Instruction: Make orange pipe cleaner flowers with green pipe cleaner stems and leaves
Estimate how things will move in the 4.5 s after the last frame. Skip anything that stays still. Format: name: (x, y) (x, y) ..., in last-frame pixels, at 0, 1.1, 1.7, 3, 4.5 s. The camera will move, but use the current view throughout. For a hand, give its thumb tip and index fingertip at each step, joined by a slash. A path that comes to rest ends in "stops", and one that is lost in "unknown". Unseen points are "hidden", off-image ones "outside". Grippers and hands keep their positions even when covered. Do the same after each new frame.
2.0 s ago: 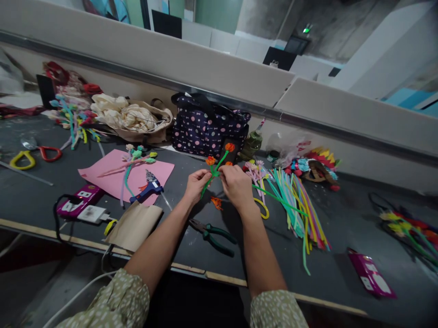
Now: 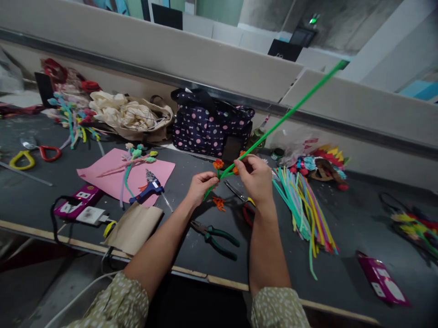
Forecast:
orange pipe cleaner flower sprig with green stems: (220, 176) (227, 178) (229, 190) (226, 179) (227, 179)
long green pipe cleaner: (279, 123) (280, 121) (266, 145) (241, 128) (246, 135)
left hand: (219, 180)/(217, 178) (222, 185)/(220, 186) (223, 193)/(221, 192) (222, 182)/(218, 186) (223, 184)/(218, 184)
right hand: (238, 161)/(238, 168) (237, 164)/(239, 168) (246, 171)/(245, 176) (223, 178)/(224, 180) (225, 179)/(226, 180)

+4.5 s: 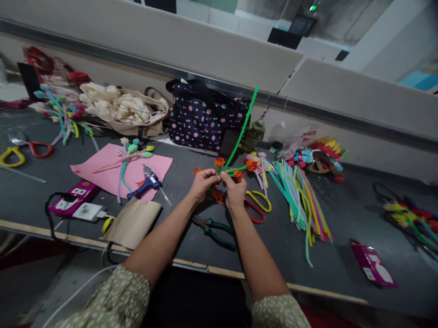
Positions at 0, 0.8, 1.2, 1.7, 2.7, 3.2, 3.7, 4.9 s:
orange pipe cleaner flower sprig with green stems: (225, 173) (226, 173) (225, 173) (222, 170) (221, 169) (227, 176) (233, 184) (212, 164)
long green pipe cleaner: (244, 128) (251, 139) (249, 127) (225, 129) (214, 109) (230, 126) (266, 139) (264, 167)
left hand: (221, 178)/(216, 178) (219, 179)/(218, 178) (222, 178)/(219, 178) (220, 176)/(216, 177) (220, 174)/(217, 176) (223, 180)/(220, 180) (228, 186)/(224, 187) (212, 170)/(209, 170)
right hand: (223, 172)/(225, 173) (226, 172)/(227, 174) (225, 172)/(227, 174) (223, 173)/(226, 170) (223, 172)/(225, 172) (234, 169)/(233, 167) (237, 168)/(238, 169) (226, 171)/(226, 172)

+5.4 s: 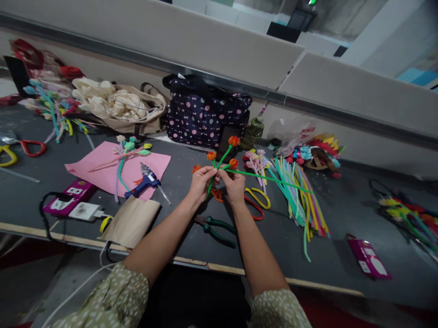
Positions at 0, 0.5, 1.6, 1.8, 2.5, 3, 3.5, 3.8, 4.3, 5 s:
long green pipe cleaner: (267, 179) (273, 170) (270, 154) (269, 158) (283, 154) (276, 147) (270, 149) (267, 155) (243, 152) (272, 154)
right hand: (221, 171)/(220, 169) (224, 171)/(222, 174) (238, 164)/(235, 167) (245, 163)/(237, 164) (243, 165)/(238, 164) (239, 165)/(238, 163) (237, 168)/(238, 163) (236, 169)/(235, 162) (232, 167)/(230, 163) (231, 169)/(231, 165)

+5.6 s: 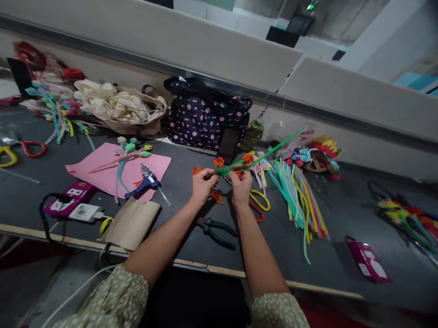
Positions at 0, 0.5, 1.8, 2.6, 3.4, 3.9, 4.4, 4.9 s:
long green pipe cleaner: (267, 154) (284, 164) (279, 177) (279, 173) (271, 161) (292, 172) (295, 157) (287, 186)
right hand: (231, 171)/(235, 169) (230, 173)/(233, 168) (235, 169)/(241, 167) (238, 171)/(241, 169) (242, 165)/(243, 159) (245, 166)/(238, 165) (242, 166)/(239, 169) (231, 170)/(228, 169)

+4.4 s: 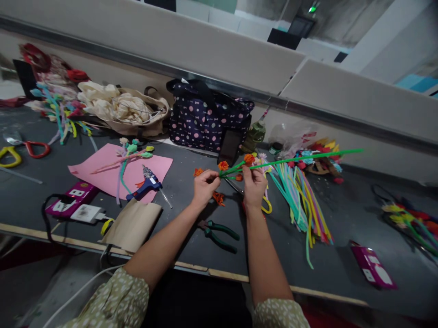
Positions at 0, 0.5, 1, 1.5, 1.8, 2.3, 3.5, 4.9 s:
orange pipe cleaner flower sprig with green stems: (229, 170) (222, 168) (217, 168) (218, 170) (221, 170) (222, 171) (217, 170) (217, 168)
long green pipe cleaner: (298, 159) (290, 189) (283, 203) (254, 220) (257, 223) (258, 228) (258, 227) (253, 229)
left hand: (220, 179)/(221, 179) (218, 176)/(216, 177) (213, 174)/(212, 173) (216, 175)/(214, 175) (220, 177)/(217, 175) (221, 177)/(218, 177) (217, 175)/(215, 175) (216, 174)/(215, 176)
right hand: (244, 169)/(241, 171) (233, 172)/(230, 171) (225, 177)/(223, 175) (223, 176)/(219, 173) (227, 175)/(222, 174) (228, 175)/(223, 174) (222, 178)/(218, 176) (220, 177)/(216, 173)

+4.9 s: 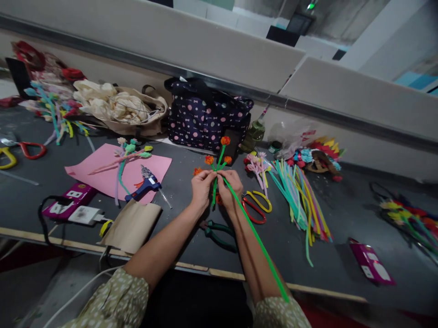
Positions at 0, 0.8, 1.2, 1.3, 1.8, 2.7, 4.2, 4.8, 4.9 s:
orange pipe cleaner flower sprig with green stems: (217, 168) (221, 168) (220, 170) (221, 170) (220, 168) (227, 169) (222, 167) stops
long green pipe cleaner: (253, 229) (271, 210) (276, 202) (278, 202) (261, 163) (263, 159) (295, 185) (296, 198) (290, 197)
right hand: (220, 177)/(216, 172) (226, 173)/(223, 171) (225, 175)/(224, 174) (225, 175)/(224, 174) (229, 172)/(229, 173) (246, 167)/(236, 170) (228, 174)/(225, 172) stops

